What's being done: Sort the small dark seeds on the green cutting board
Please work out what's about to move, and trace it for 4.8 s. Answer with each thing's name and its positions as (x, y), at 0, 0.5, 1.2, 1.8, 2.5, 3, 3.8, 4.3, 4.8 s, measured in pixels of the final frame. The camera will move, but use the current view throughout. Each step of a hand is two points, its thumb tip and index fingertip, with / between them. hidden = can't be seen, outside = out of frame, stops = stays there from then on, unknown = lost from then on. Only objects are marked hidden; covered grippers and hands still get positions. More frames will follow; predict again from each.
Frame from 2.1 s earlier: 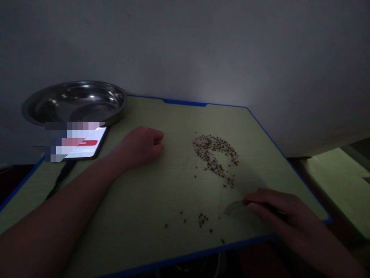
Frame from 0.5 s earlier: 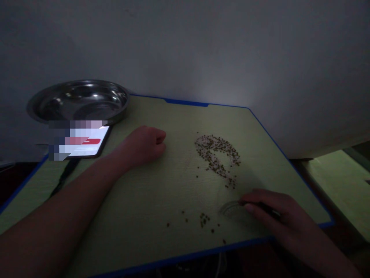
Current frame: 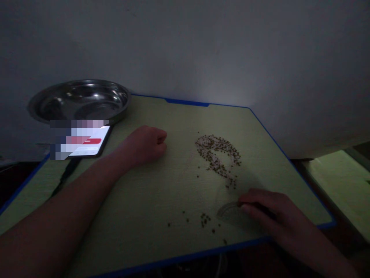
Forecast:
clear plastic protractor: (239, 215) (228, 208) (220, 195) (210, 203) (180, 180) (230, 169) (209, 155) (244, 180) (225, 160)
pile of mixed dark seeds and white grains: (219, 155) (219, 155) (219, 155) (219, 155) (219, 155) (216, 155) (211, 156) (220, 149) (213, 142)
right hand: (242, 206)/(236, 207) (231, 199)/(224, 202) (221, 189)/(216, 192) (216, 192)/(212, 195) (185, 170)/(186, 174) (230, 164)/(230, 170) (210, 151)/(210, 156) (244, 170)/(245, 177) (227, 152)/(227, 158)

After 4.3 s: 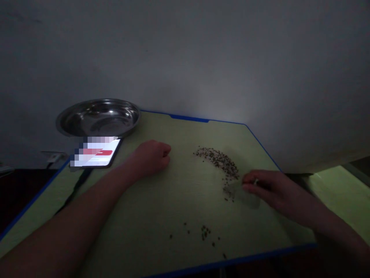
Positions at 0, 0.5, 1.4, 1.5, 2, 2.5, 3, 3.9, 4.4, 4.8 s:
clear plastic protractor: (243, 193) (225, 174) (199, 159) (191, 181) (180, 234) (208, 219) (205, 243) (202, 251) (194, 253) (211, 229)
pile of mixed dark seeds and white grains: (220, 163) (213, 156) (223, 170) (223, 169) (220, 163) stops
right hand: (242, 184)/(244, 190) (226, 166)/(227, 171) (202, 151)/(205, 159) (191, 172)/(192, 178) (175, 222)/(176, 227) (204, 208)/(206, 214) (198, 230)/(200, 234) (198, 238)/(200, 243) (188, 238)/(190, 245) (211, 216)/(213, 224)

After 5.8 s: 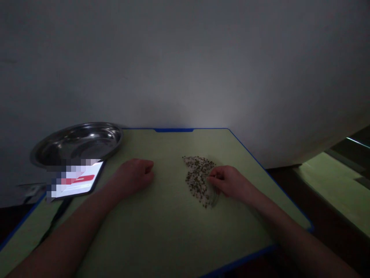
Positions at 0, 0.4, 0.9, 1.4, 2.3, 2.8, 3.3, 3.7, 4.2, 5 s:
clear plastic protractor: (210, 190) (217, 188) (229, 215) (215, 219) (188, 234) (164, 213) (178, 256) (198, 237) (221, 231) (189, 266)
pile of mixed dark seeds and white grains: (199, 178) (195, 186) (195, 184) (195, 185) (195, 181) stops
right hand: (210, 179)/(212, 185) (218, 179)/(221, 187) (225, 204)/(230, 212) (211, 206)/(214, 215) (182, 222)/(184, 225) (159, 207)/(164, 208) (170, 244)/(172, 246) (191, 226)/(194, 231) (215, 222)/(225, 234) (181, 254)/(185, 253)

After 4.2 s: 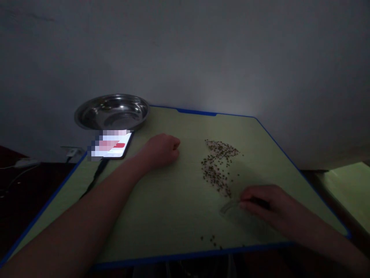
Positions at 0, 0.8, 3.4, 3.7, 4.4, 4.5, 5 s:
clear plastic protractor: (242, 212) (209, 234) (260, 209) (260, 165) (243, 154) (240, 155) (244, 162)
right hand: (236, 203)/(245, 216) (202, 223)/(204, 223) (265, 197)/(266, 206) (264, 158)/(261, 164) (241, 148)/(239, 152) (240, 148)/(237, 152) (241, 156)/(237, 160)

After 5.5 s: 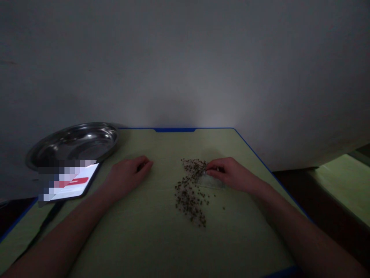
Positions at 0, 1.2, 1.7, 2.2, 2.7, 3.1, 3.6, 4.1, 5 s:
clear plastic protractor: (211, 179) (259, 230) (243, 267) (238, 263) (246, 249) (224, 240) (224, 246) (210, 264) outside
right hand: (208, 172)/(205, 176) (255, 216)/(256, 224) (239, 244)/(245, 257) (238, 242)/(244, 260) (239, 234)/(243, 249) (221, 223)/(224, 234) (221, 238)/(223, 248) (212, 248)/(209, 249) (177, 268)/(173, 274)

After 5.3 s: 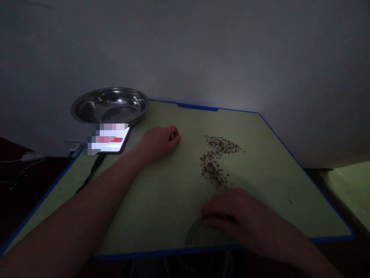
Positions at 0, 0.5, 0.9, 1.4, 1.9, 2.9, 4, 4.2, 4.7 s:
clear plastic protractor: (207, 234) (234, 221) (257, 208) (232, 202) (233, 204) (233, 150) (231, 152) (237, 151) (255, 144)
pile of mixed dark seeds and white grains: (216, 161) (216, 161) (216, 161) (216, 161) (216, 161) (219, 151) stops
left hand: (179, 138)/(176, 138) (179, 137)/(176, 139) (178, 137)/(174, 139) (171, 138)/(162, 141) (168, 134)/(154, 140) (178, 136)/(171, 145) (177, 140)/(170, 145) stops
right hand: (204, 223)/(200, 228) (238, 211)/(235, 218) (262, 200)/(258, 206) (230, 192)/(227, 197) (230, 193)/(227, 197) (231, 141)/(229, 145) (230, 141)/(228, 144) (238, 138)/(236, 141) (259, 135)/(258, 140)

